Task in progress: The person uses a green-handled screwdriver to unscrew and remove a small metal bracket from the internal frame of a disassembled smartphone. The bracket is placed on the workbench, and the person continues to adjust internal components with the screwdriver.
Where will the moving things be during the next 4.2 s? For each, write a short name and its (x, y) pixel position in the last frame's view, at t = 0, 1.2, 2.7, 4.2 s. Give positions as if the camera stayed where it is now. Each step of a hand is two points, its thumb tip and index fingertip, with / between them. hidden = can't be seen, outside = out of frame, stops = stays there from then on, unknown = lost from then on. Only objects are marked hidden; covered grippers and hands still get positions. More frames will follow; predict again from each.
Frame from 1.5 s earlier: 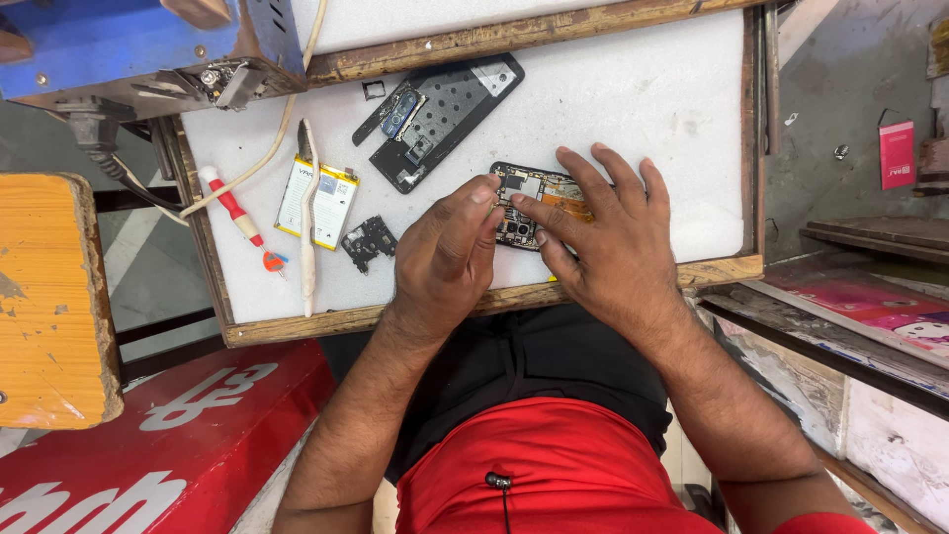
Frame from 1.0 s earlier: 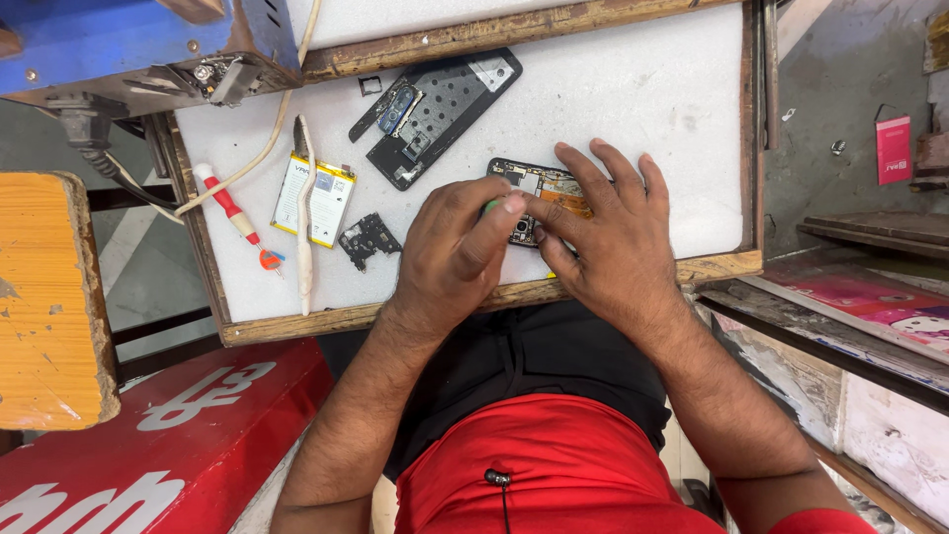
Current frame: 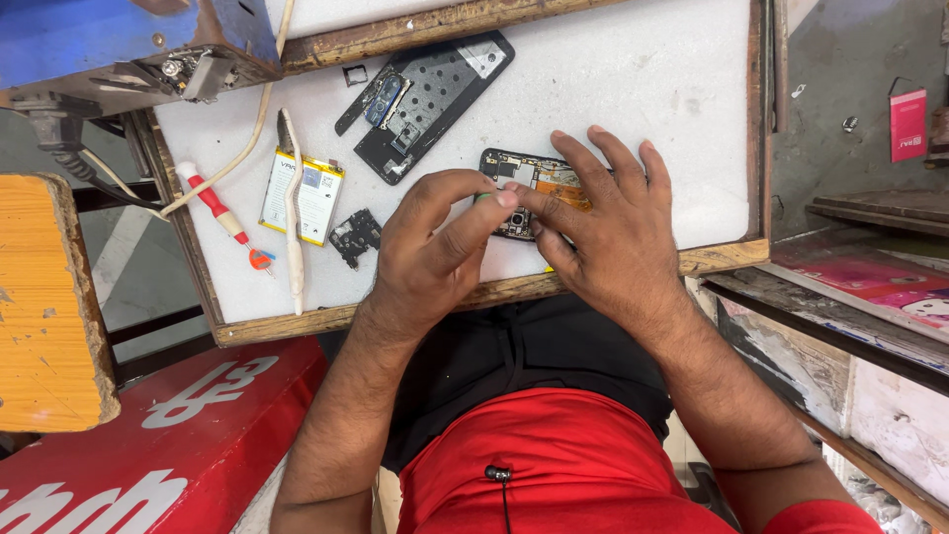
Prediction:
left hand: (496, 206)/(506, 192) (501, 209)/(520, 179) (505, 219)/(528, 201) (508, 197)/(505, 174)

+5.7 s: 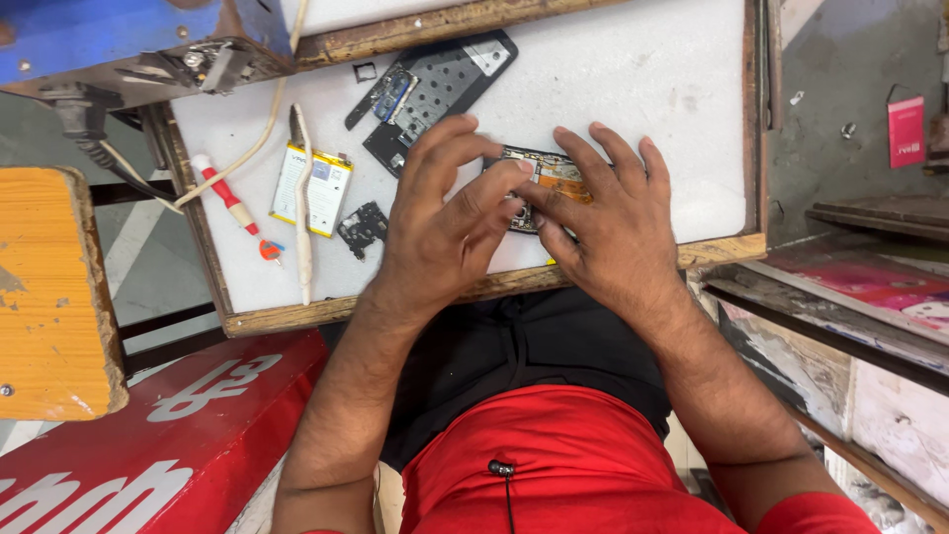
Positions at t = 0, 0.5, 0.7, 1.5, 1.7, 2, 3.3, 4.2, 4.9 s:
left hand: (502, 198)/(518, 166) (507, 198)/(531, 167) (508, 196)/(519, 160) (510, 198)/(538, 166) (510, 183)/(517, 143) (513, 191)/(518, 155) (508, 184)/(521, 149) (507, 187)/(511, 144) (410, 175)/(363, 129)

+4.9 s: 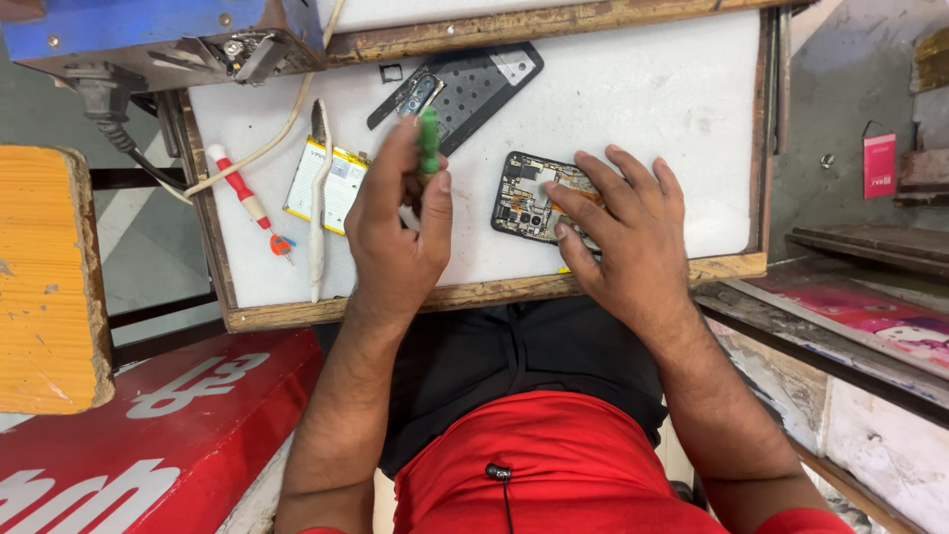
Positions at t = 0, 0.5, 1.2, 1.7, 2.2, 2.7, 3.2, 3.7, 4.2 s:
green-handled screwdriver: (429, 153) (389, 169) (256, 179) stops
small black motherboard bracket: (383, 228) (383, 228) (383, 228) (403, 236) (541, 192) (532, 196) (534, 192) stops
left hand: (440, 177)/(404, 128) (385, 212)/(393, 167) (334, 231)/(302, 185) (401, 259)/(383, 210) (513, 203)/(536, 160) (514, 187)/(530, 156) (519, 192)/(524, 158) stops
right hand: (561, 233)/(548, 188) (573, 234)/(557, 185) (527, 247)/(513, 204) (563, 226)/(554, 190) (568, 220)/(569, 179) (555, 224)/(554, 181) stops

